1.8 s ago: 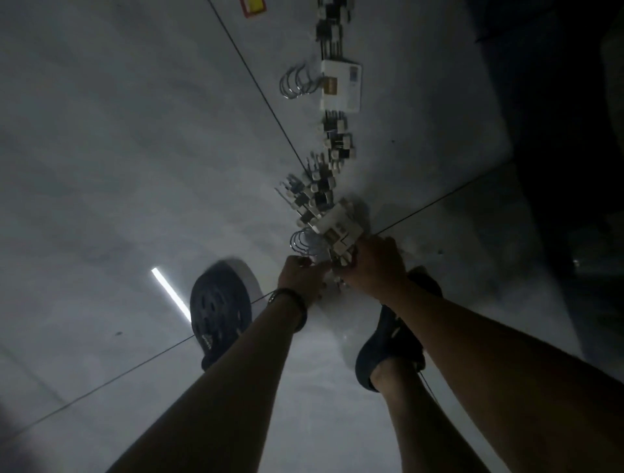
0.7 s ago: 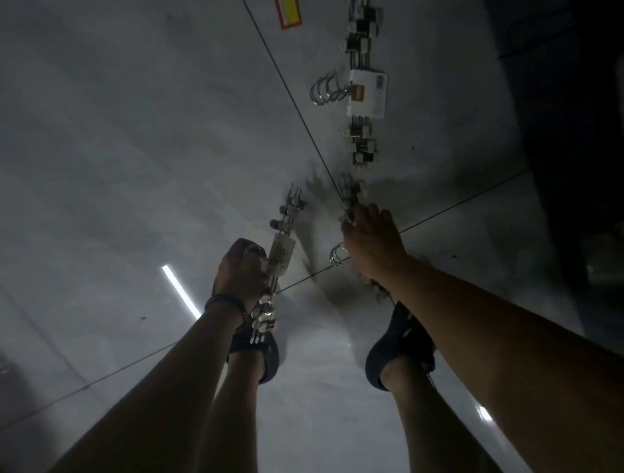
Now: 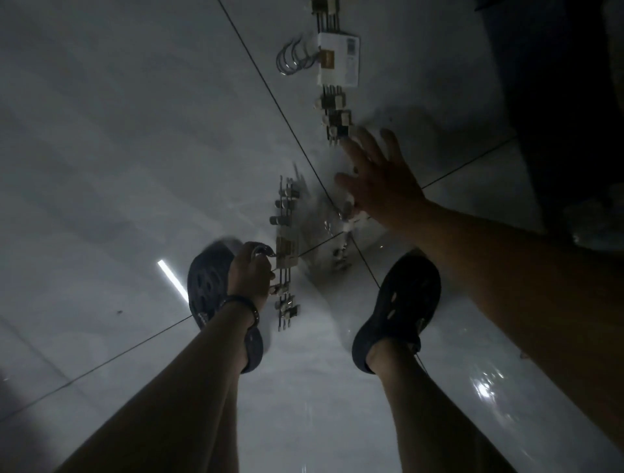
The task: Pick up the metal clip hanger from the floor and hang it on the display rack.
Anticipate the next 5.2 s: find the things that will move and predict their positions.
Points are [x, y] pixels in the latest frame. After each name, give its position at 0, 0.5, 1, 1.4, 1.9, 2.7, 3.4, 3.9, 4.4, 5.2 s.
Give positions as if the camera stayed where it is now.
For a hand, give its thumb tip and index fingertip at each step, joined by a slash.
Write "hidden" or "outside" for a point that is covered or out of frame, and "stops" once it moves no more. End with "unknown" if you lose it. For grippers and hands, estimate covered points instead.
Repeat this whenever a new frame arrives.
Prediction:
metal clip hanger bundle with white label: [286, 253] [271, 245] hidden hidden hidden hidden hidden hidden hidden hidden
metal clip hanger bundle with white label: [351, 219] outside hidden hidden hidden hidden hidden hidden hidden hidden
left hand: [260, 263]/[275, 253] [246, 245]/[256, 244] unknown
right hand: [366, 206]/[349, 180] [467, 222]/[449, 216] unknown

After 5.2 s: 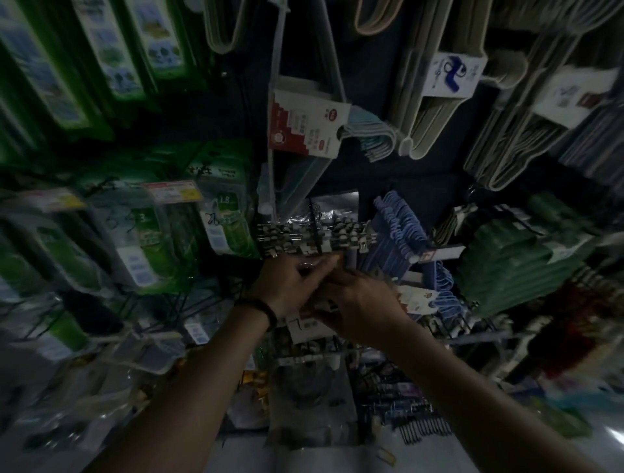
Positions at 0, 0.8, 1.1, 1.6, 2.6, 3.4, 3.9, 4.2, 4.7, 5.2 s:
metal clip hanger bundle with white label: [310, 324] [336, 322] [343, 310] [332, 286] [319, 263] hidden hidden hidden hidden hidden
red and yellow price tag holder: [318, 261] [318, 261] [322, 258] [322, 243] [322, 247] [320, 262] stops
left hand: [333, 261]/[333, 267] [288, 244]/[295, 268] [296, 270]/[298, 245] [309, 239]/[310, 240] [309, 247]/[309, 247] [258, 369]/[258, 375] outside outside outside outside
right hand: [317, 313]/[314, 292] [347, 311]/[340, 293] [357, 304]/[350, 287] [347, 293]/[337, 282] [337, 249]/[337, 241] [305, 361]/[305, 352] outside outside outside outside

